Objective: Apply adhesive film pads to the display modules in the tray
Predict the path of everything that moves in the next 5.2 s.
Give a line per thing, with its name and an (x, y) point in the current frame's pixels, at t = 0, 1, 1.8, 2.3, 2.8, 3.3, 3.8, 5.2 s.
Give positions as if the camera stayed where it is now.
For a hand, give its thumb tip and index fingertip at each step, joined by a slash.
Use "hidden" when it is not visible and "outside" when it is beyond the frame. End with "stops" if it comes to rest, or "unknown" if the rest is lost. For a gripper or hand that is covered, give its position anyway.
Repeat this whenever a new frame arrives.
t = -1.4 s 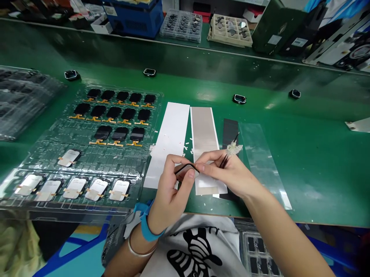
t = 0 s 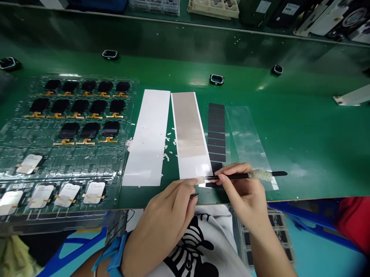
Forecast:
black tweezers with taped grip: (246, 176) (250, 173) (250, 172) (267, 166) (272, 156) (259, 172) (264, 172) (272, 190)
display module with orange flex cable: (193, 196) (192, 167) (190, 168) (191, 172) (190, 180) (208, 190) (206, 184) (198, 167)
small beige adhesive pad: (201, 180) (194, 169) (193, 168) hidden hidden hidden hidden hidden
left hand: (195, 200)/(199, 194) (186, 161)/(190, 162) (188, 163)/(189, 161) (193, 172)/(195, 170) (196, 180)/(199, 179) (206, 192)/(212, 191) (207, 183)/(214, 182) (202, 169)/(210, 144)
right hand: (220, 175)/(221, 175) (224, 165)/(234, 168) (221, 164)/(231, 168) (236, 164)/(245, 164) (237, 157)/(247, 156) (232, 175)/(237, 172) (238, 171)/(246, 170) (224, 175)/(245, 178)

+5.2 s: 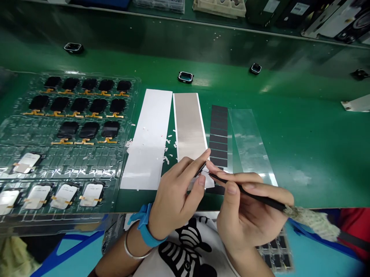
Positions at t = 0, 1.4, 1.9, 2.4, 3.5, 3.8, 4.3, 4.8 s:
black tweezers with taped grip: (277, 205) hidden hidden (251, 177) (188, 190) (188, 145) (204, 145) (201, 154)
display module with orange flex cable: (198, 172) (133, 175) (101, 163) stops
display module with orange flex cable: (68, 129) (68, 129) (68, 130) (78, 126) (165, 168) (163, 166) stops
left hand: (203, 176)/(212, 149) (128, 182)/(140, 160) (74, 141)/(73, 134) (69, 134)/(70, 102) (173, 168)/(176, 166) (167, 166)/(164, 167) (164, 163)/(164, 164) (167, 162)/(166, 162)

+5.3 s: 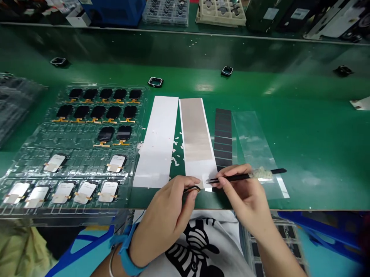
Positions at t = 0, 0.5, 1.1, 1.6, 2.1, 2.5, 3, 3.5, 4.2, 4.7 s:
black tweezers with taped grip: (246, 176) (245, 179) (256, 183) (251, 179) (254, 178) (247, 177) (262, 184) (248, 179) (246, 178) (284, 187)
display module with orange flex cable: (191, 189) (190, 186) (189, 180) (197, 185) (200, 184) (203, 186) (196, 176) stops
small beige adhesive pad: (200, 185) (200, 185) (204, 187) (205, 178) (206, 179) (205, 180) (209, 178) (198, 176) (197, 176) hidden
left hand: (194, 191)/(200, 185) (190, 188)/(195, 182) (191, 180)/(192, 180) (194, 189)/(202, 182) (196, 188)/(202, 185) (198, 192)/(205, 184) (191, 170)/(191, 171) (191, 167)/(196, 169) (192, 168)/(196, 169) (198, 170)/(193, 169)
right hand: (221, 178)/(224, 176) (221, 181)/(225, 179) (228, 181)/(233, 182) (225, 175)/(227, 175) (230, 176)/(237, 178) (223, 176)/(225, 179) (240, 176)/(246, 181) (224, 171)/(231, 176) (223, 171)/(232, 175) (252, 174)/(263, 180)

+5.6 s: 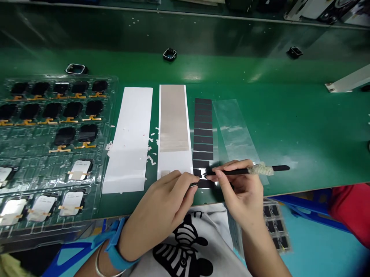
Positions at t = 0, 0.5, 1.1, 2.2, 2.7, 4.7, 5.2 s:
black tweezers with taped grip: (246, 171) (245, 170) (271, 195) (236, 183) (237, 184) (226, 168) (191, 206)
display module with orange flex cable: (194, 185) (192, 183) (176, 176) (169, 168) (172, 168) hidden (48, 169)
display module with orange flex cable: (64, 136) (64, 136) (64, 136) (64, 136) (64, 136) (44, 144) (152, 173)
left hand: (195, 189)/(199, 185) (193, 185)/(198, 183) (185, 175)/(194, 162) (176, 171)/(182, 140) (176, 168)/(184, 139) (63, 149)/(61, 127) (160, 167)/(164, 167)
right hand: (218, 173)/(223, 171) (217, 174)/(223, 172) (218, 183)/(238, 189) (197, 170)/(208, 174) (196, 171)/(209, 176) (202, 163)/(212, 159) (173, 170)/(165, 168)

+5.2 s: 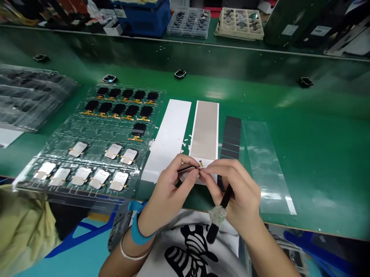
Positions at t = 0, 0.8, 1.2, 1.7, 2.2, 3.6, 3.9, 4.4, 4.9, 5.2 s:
black tweezers with taped grip: (223, 208) (208, 150) (220, 149) (227, 154) (225, 172) (257, 186) (256, 184) (255, 183) (288, 190) (274, 190)
display module with orange flex cable: (188, 172) (192, 180) (180, 171) (184, 168) (184, 167) (198, 170) (199, 171) (198, 170) (210, 177) (218, 183)
left hand: (197, 168)/(198, 169) (201, 180)/(203, 179) (183, 167)/(185, 169) (189, 167)/(190, 168) (189, 166)/(190, 165) (195, 164)/(199, 165) (197, 163)/(201, 165) (197, 165)/(199, 167) (212, 179)/(213, 179) (220, 186)/(223, 184)
right hand: (207, 173)/(204, 169) (192, 151)/(194, 157) (189, 159)/(190, 163) (191, 165)/(193, 170) (191, 165)/(191, 170) (234, 174)/(242, 179) (234, 174)/(243, 178) (234, 173)/(241, 177) (251, 182)/(266, 183) (242, 185)/(250, 183)

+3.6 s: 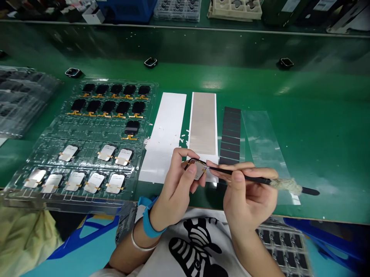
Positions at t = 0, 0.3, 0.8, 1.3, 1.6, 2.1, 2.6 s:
black tweezers with taped grip: (261, 181) (259, 179) (258, 178) (293, 182) (278, 182) (281, 183) (308, 219)
display module with orange flex cable: (197, 168) (197, 169) (196, 169) (209, 174) (217, 180) (215, 180) (203, 177)
left hand: (193, 161)/(198, 162) (195, 161)/(200, 162) (196, 162)/(198, 164) (212, 175)/(214, 175) (221, 182)/(224, 179) (220, 181)/(223, 182) (209, 174)/(225, 157)
right hand: (235, 170)/(245, 174) (236, 169)/(245, 174) (235, 169)/(243, 172) (253, 175)/(269, 176) (244, 178)/(252, 176) (246, 177)/(257, 177) (239, 193)/(279, 203)

